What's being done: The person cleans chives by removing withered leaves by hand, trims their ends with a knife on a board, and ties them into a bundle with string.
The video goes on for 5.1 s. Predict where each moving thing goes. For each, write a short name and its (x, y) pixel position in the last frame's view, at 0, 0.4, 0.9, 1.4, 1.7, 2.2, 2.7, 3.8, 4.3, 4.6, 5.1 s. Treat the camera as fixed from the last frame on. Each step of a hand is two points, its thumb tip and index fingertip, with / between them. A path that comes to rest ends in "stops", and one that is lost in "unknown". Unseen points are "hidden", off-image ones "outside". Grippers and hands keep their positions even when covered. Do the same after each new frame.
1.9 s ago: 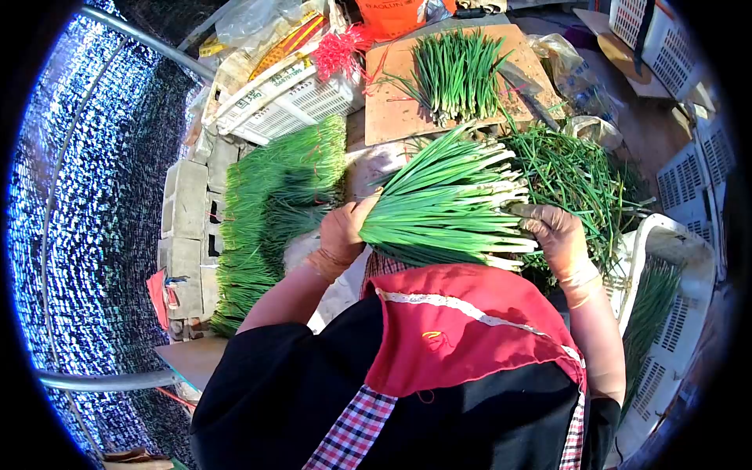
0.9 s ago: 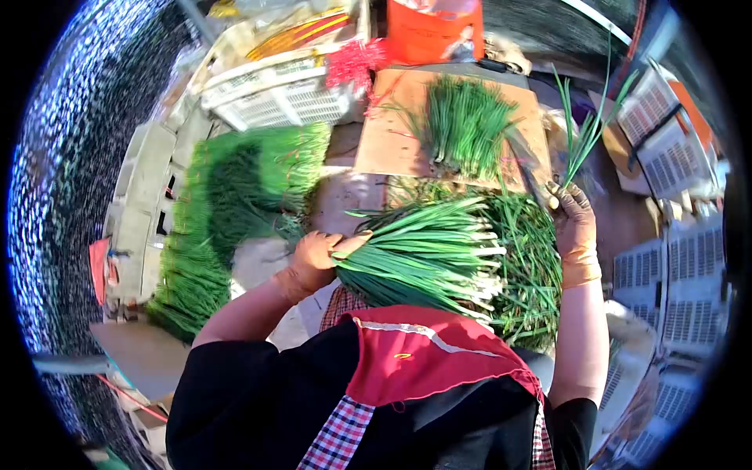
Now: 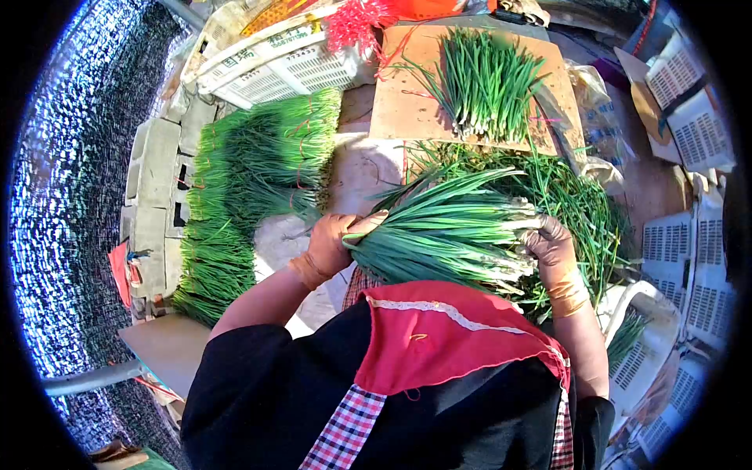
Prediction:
large bunch of green chives: (442, 233) (458, 257) (462, 261) (461, 250) (464, 248) (461, 246) (467, 254) (456, 221) (451, 219) (476, 239) (602, 314)
left hand: (362, 239)/(378, 219) (380, 254)/(385, 240) (391, 257)/(407, 234) (398, 261)/(406, 250) (401, 260)/(409, 250) (400, 257)/(409, 233) (407, 260)/(421, 233) (393, 253)/(404, 238) (390, 249)/(401, 238) (391, 239)/(405, 219) (645, 292)/(649, 266)
right hand: (524, 234)/(525, 221) (565, 229)/(558, 224) (578, 244)/(579, 233) (554, 272)/(547, 256) (543, 291)/(540, 277) (549, 301)/(553, 302) (521, 287)/(531, 270) (526, 292)/(525, 285) (542, 240)/(540, 222) (550, 249)/(549, 237) (624, 318)/(689, 212)

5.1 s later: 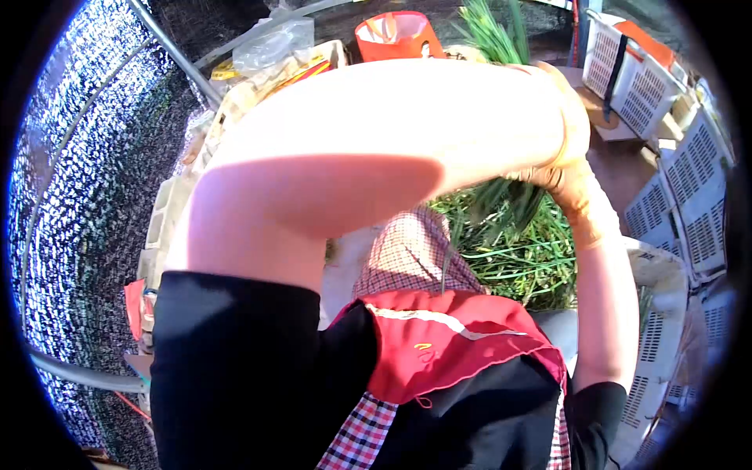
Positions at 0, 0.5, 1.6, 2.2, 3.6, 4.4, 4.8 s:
large bunch of green chives: (508, 188) (592, 216) (648, 235) (657, 236) (438, 112) stops
left hand: (521, 150)/(519, 138) (629, 117)/(639, 90) (489, 234)/(487, 233) (570, 258)/(568, 244) (430, 119)/(436, 101) (456, 136)/(421, 114) (457, 138)/(422, 113)
right hand: (516, 173)/(539, 98) (619, 195)/(610, 158) (704, 223)/(703, 180) (715, 239)/(716, 183) (435, 61)/(430, 69) (480, 150)/(487, 150) (482, 212)/(487, 213)

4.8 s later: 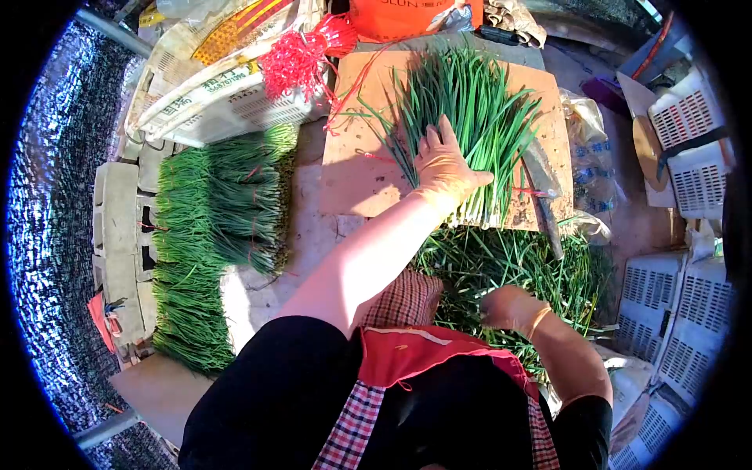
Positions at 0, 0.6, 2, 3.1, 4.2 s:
large bunch of green chives: (466, 129) (463, 117) (439, 123) (434, 127) (427, 130)
red tying string: (531, 192) (511, 192) (451, 164) (421, 144) (403, 155)
left hand: (486, 180)/(438, 116) (490, 177)/(433, 113) (441, 137)/(423, 128) (413, 151)/(409, 152) (397, 165)/(398, 162)
right hand: (486, 302)/(492, 296) (513, 194)/(513, 184) (449, 158)/(437, 147) (422, 156)/(410, 138) (410, 161)/(403, 147)

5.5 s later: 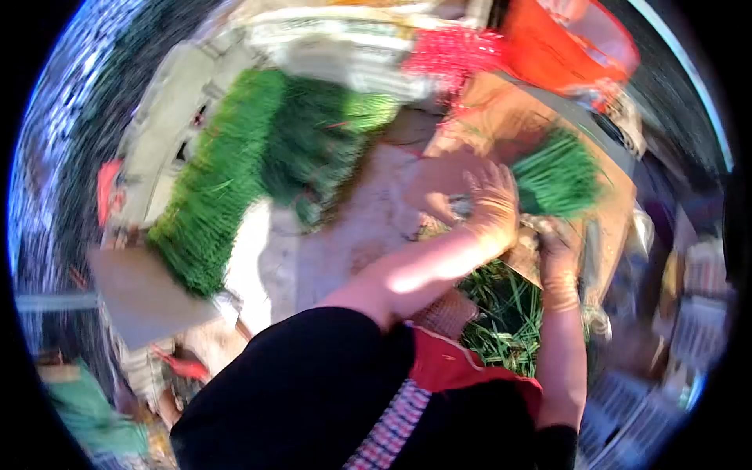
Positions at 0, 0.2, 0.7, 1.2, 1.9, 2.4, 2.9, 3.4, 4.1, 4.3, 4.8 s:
large bunch of green chives: (529, 182) (546, 184) (542, 202) (651, 178) (624, 201) (511, 204) (504, 194) (501, 212) (511, 208) (512, 203) (514, 201)
red tying string: (521, 222) (523, 227) (521, 216) hidden hidden (558, 216) (571, 220) (555, 253) (544, 251) (541, 251) (534, 250)
left hand: (497, 221)/(508, 165) (506, 206)/(507, 160) (536, 192)/(512, 206) (579, 207)/(597, 153) (596, 198)/(596, 158) (420, 158)/(419, 148) (545, 236)/(566, 183) (541, 235)/(568, 206) (551, 267)/(581, 201) (554, 252)/(577, 199) (553, 241)/(563, 209)
right hand: (541, 223)/(536, 219) (535, 226)/(534, 227) (552, 220)/(531, 220) (572, 237)/(590, 210) (565, 234)/(568, 212) (507, 253)/(515, 214) (564, 235)/(580, 221) (558, 259)/(550, 263) (579, 283)/(593, 276) (583, 286)/(595, 282) (573, 297)/(580, 289)

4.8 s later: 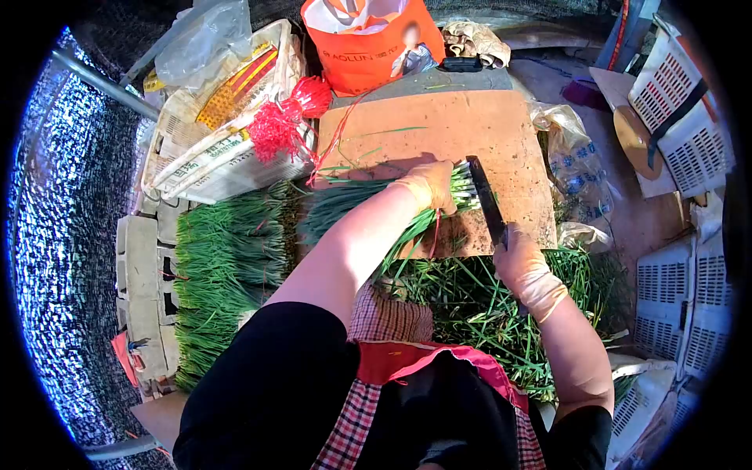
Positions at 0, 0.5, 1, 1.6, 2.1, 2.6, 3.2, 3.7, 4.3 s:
large bunch of green chives: (388, 204) (384, 200) (384, 203) (393, 202) (396, 200) (549, 410) (442, 441) (435, 400) (428, 395)
broad metal knife: (488, 204) (475, 178) (472, 188) (493, 180) (513, 202) hidden hidden hidden hidden
red tying string: (437, 229) (439, 225) (432, 226) (433, 227) (371, 276) (549, 369) (342, 416) (307, 352) (313, 352)
left hand: (447, 210)/(442, 175) (447, 209)/(441, 182) (445, 212)/(442, 177) (445, 213)/(445, 177) (400, 250)/(405, 118) outside/(614, 275) (355, 448)/(416, 395) (317, 378)/(374, 337) (319, 383)/(369, 324)
right hand: (499, 244)/(506, 230) (483, 215)/(488, 209) (470, 221)/(480, 220) (500, 202)/(502, 195) (486, 242)/(493, 191) (535, 438)/(574, 328) outside (553, 468)/(561, 465) outside

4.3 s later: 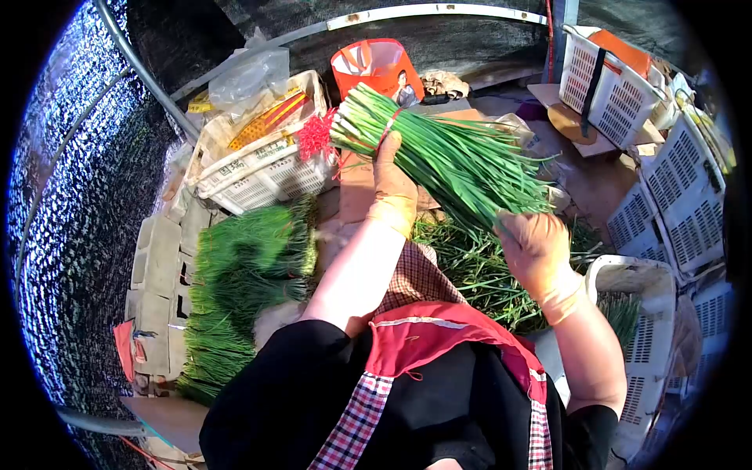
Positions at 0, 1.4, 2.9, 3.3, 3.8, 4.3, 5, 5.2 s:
large bunch of green chives: (437, 159) (425, 162) (434, 161) (441, 159) (443, 157) (438, 163) (406, 243) (410, 260)
red tying string: (389, 127) (347, 123) (352, 131) (355, 131) (362, 131) (363, 144) (367, 252) (358, 278)
left hand: (393, 131)/(408, 118) (340, 138)/(370, 118) (349, 138)/(375, 123) (353, 138)/(376, 124) (358, 140)/(380, 124) (364, 141)/(386, 129) (376, 282)/(378, 265) (303, 296)/(298, 286)
right hand: (505, 227)/(505, 218) (559, 237)/(559, 228) (550, 217)/(543, 219) (545, 225)/(540, 228) (517, 223)/(527, 216) (538, 230)/(543, 214) (454, 263)/(437, 237) (437, 272)/(425, 251)

